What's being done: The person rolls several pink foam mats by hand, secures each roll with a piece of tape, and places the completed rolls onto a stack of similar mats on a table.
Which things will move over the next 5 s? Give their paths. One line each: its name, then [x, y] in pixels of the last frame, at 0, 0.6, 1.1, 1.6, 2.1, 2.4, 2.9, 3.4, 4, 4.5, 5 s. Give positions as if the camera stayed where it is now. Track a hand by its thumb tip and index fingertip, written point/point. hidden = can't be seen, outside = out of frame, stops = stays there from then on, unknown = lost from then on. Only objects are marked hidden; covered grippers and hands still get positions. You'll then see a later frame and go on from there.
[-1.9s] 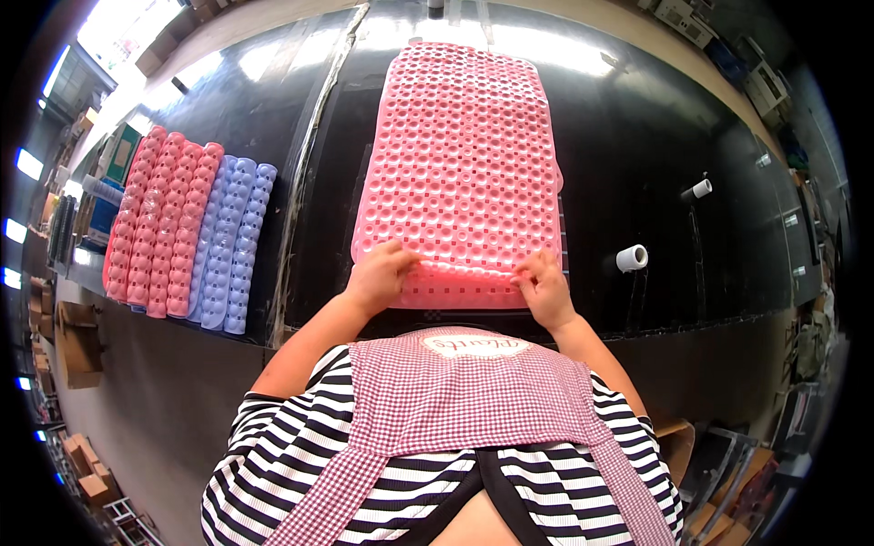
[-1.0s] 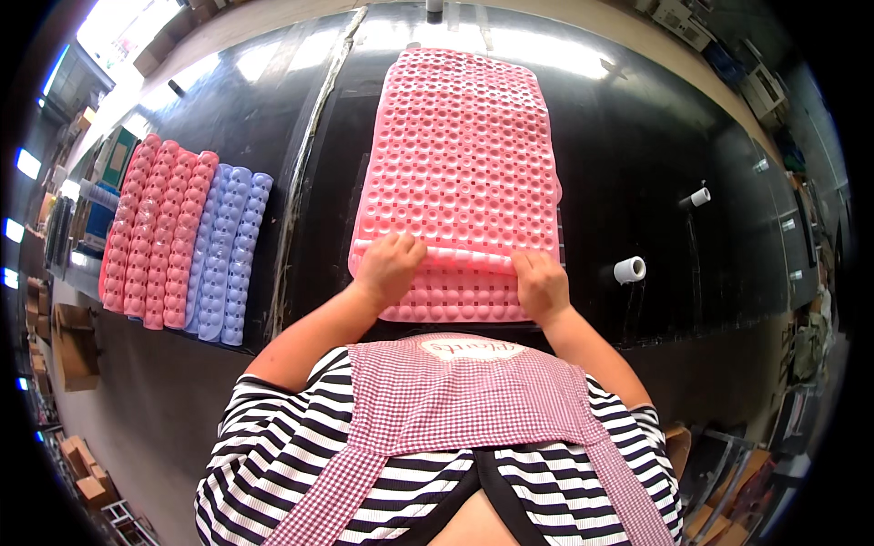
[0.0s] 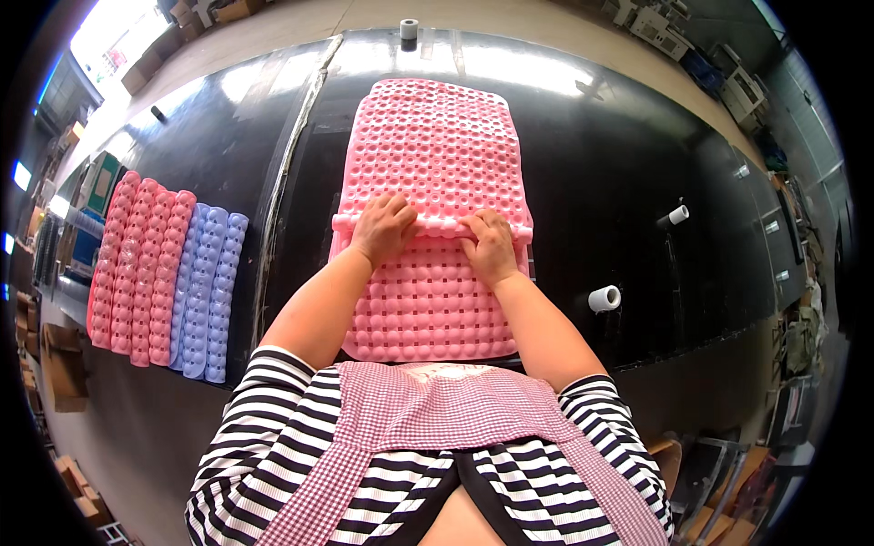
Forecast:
pink foam mat: [434, 171] [425, 226] [429, 195] [431, 177] [430, 257] [427, 248] [431, 215] [432, 282] stops
white tape roll: [604, 299] [604, 299] [604, 299] [604, 299] [604, 299] [604, 299] [604, 299] [604, 299] [600, 297] [455, 275] [448, 284]
left hand: [420, 225]/[413, 215] [423, 318]/[424, 297] [435, 237]/[442, 220] [449, 216]/[446, 174] [432, 310]/[435, 296] [440, 264]/[442, 243] [437, 248]/[440, 208] [431, 303]/[442, 276] [422, 305]/[433, 270] [436, 308]/[434, 265] [441, 280]/[436, 271]
right hand: [463, 239]/[464, 223] [475, 313]/[472, 297] [460, 258]/[461, 229] [460, 216]/[457, 193] [468, 307]/[458, 290] [458, 253]/[450, 237] [458, 236]/[457, 214] [461, 296]/[454, 273] [607, 296]/[602, 286] [451, 267]/[452, 262] [434, 279]/[438, 268]

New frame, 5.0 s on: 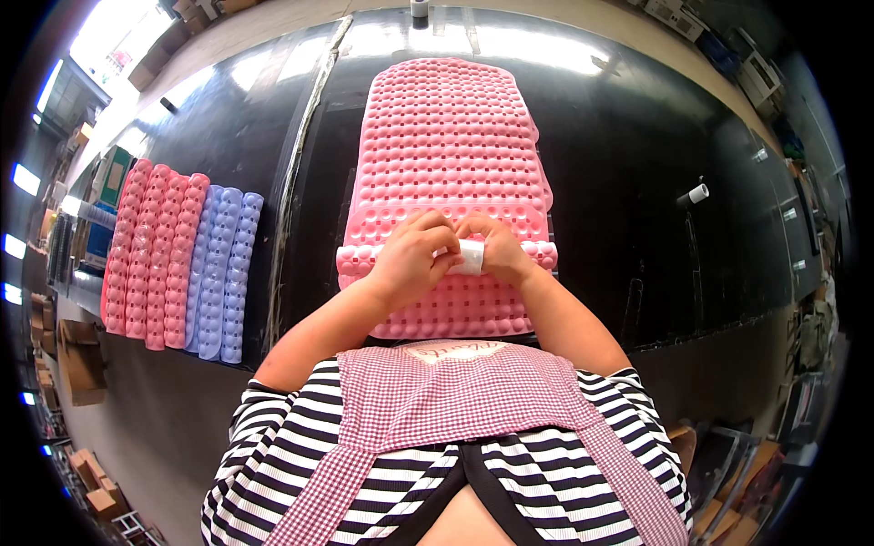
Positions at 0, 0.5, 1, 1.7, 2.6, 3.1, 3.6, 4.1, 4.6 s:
pink foam mat: [445, 257] [450, 278] [442, 225] [435, 158] [444, 196] [440, 147] [440, 223] [437, 194] [441, 157]
white tape roll: [466, 257] [452, 324] [449, 187] [445, 137] [448, 249] [448, 116] [460, 274] [451, 219] [443, 175]
left hand: [458, 253]/[453, 244] [438, 262]/[430, 246] [421, 261]/[426, 220] [413, 176]/[419, 144] [421, 162]/[418, 160] [417, 176]/[425, 142] [427, 237]/[428, 212] [406, 169]/[409, 163] [424, 177]/[427, 149]
right hand: [451, 253]/[455, 242] [441, 312]/[473, 235] [444, 184]/[441, 181] [440, 140]/[434, 141] [447, 246]/[440, 220] [446, 117]/[439, 120] [452, 276]/[446, 242] [448, 222]/[442, 200] [444, 171]/[437, 158]

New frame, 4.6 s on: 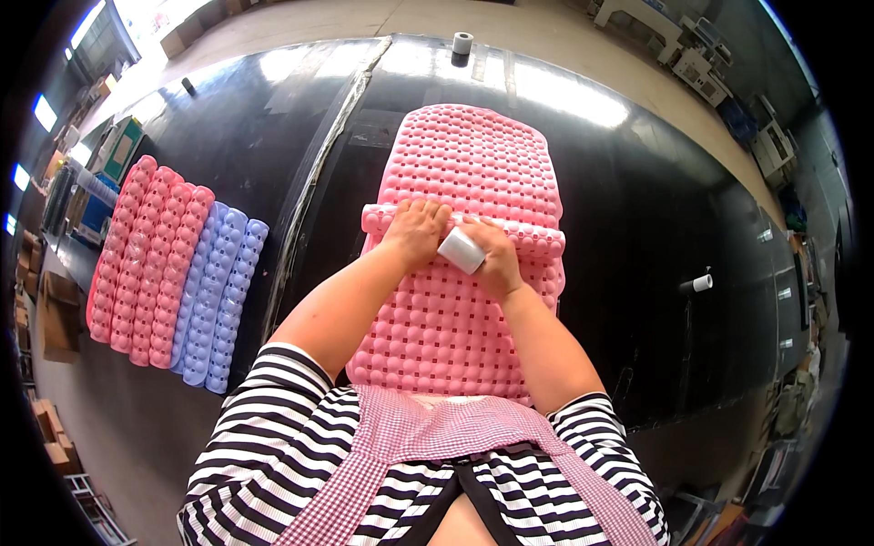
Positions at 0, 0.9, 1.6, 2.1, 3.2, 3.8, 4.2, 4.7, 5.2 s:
pink foam mat: [462, 228] [78, 233] [113, 246] [113, 237] [120, 255] stops
white tape roll: [462, 251] [618, 356] [624, 352] [628, 349] [617, 357] [615, 355] [612, 358] [607, 368] [607, 368]
rolled blue foam mat: [235, 306] [235, 306] [235, 306] [235, 306] [328, 298] [155, 256] [159, 281] stops
left hand: [438, 238]/[446, 209] [85, 249]/[64, 239] [116, 266]/[110, 246] [113, 263]/[105, 239] [337, 351]/[315, 310] [161, 283]/[146, 251] [271, 312]/[262, 286] [387, 399]/[396, 377] [394, 372]/[393, 366]
right hand: [462, 242]/[457, 227] [612, 348]/[607, 348] [536, 261]/[530, 260] [630, 344]/[624, 341] [628, 355]/[620, 354] [626, 352]/[618, 353] [622, 355]/[617, 352] [552, 384]/[561, 379] [500, 402]/[501, 389]

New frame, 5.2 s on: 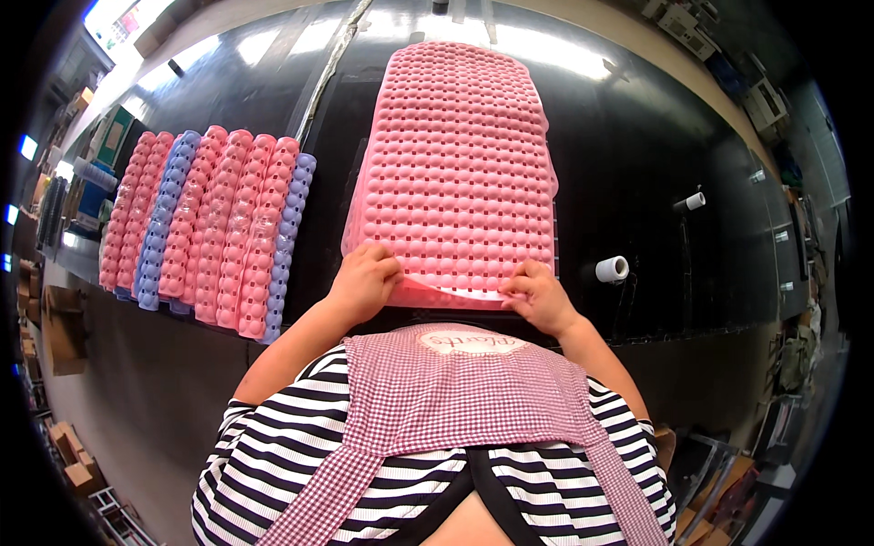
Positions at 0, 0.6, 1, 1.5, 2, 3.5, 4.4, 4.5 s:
pink foam mat: [457, 177] [462, 155] [521, 53] [464, 117] [455, 167] [457, 165] [455, 141] [457, 139]
left hand: [400, 280]/[398, 274] [369, 241]/[380, 233] unknown
right hand: [508, 306]/[507, 292] [560, 257]/[559, 250] unknown

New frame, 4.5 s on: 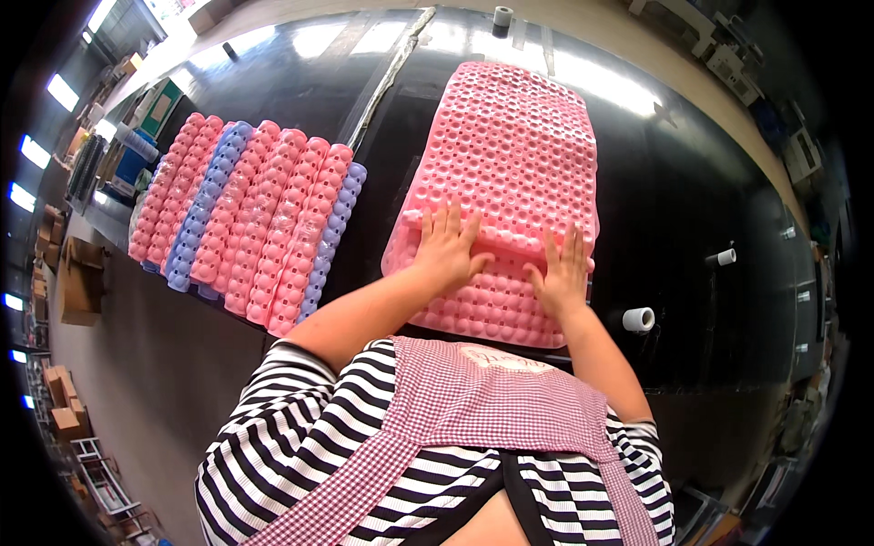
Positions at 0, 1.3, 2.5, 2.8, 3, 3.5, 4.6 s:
pink foam mat: [508, 171] [513, 191] [515, 160] [500, 229] [500, 224] [509, 188] [503, 253]
left hand: [487, 258]/[482, 214] [507, 247]/[505, 236] [500, 192]/[507, 175] [482, 276]/[496, 254] [494, 288]/[502, 254] [522, 208]/[521, 192] [477, 268]/[493, 243]
right hand: [528, 268]/[547, 229] [536, 274]/[538, 258] [531, 202]/[528, 185] [520, 286]/[517, 263] [515, 282]/[516, 256] [528, 232]/[535, 210] [543, 254]/[547, 234]

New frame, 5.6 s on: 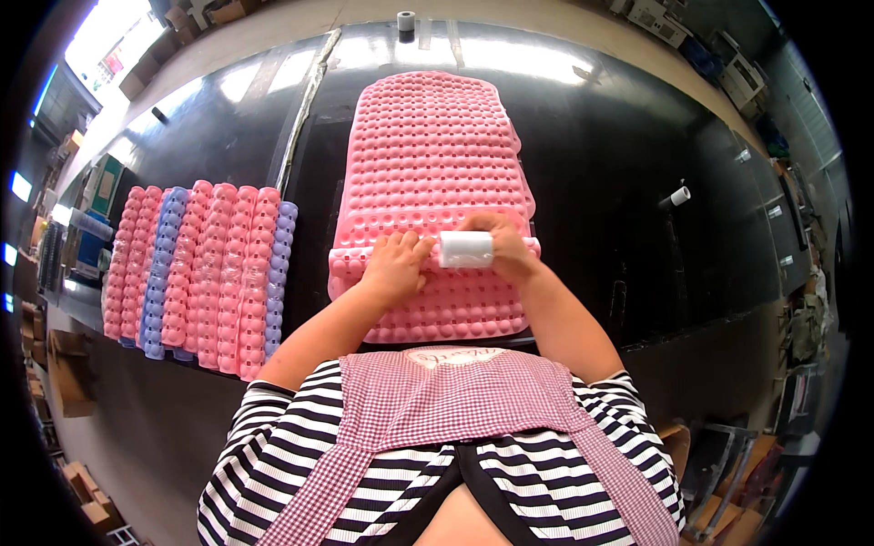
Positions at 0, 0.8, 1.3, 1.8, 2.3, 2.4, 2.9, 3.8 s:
pink foam mat: [434, 254] [439, 274] [435, 251] [434, 209] [426, 174] [433, 168] [441, 240] [444, 159]
white tape roll: [466, 248] [449, 318] [444, 243] [441, 246] [433, 162] [437, 150] [454, 293] [453, 141]
left hand: [418, 278]/[427, 242] [440, 239]/[435, 233] [405, 255]/[407, 243] [415, 231]/[411, 181] [408, 190]/[413, 164] [407, 187]/[414, 162] [422, 243]/[423, 229] [418, 176]/[430, 146]
right hand: [465, 240]/[460, 235] [436, 313]/[469, 228] [434, 235]/[452, 187] [433, 246]/[426, 223] [429, 163]/[423, 166] [430, 151]/[426, 154] [448, 286]/[443, 259] [450, 140]/[444, 141]

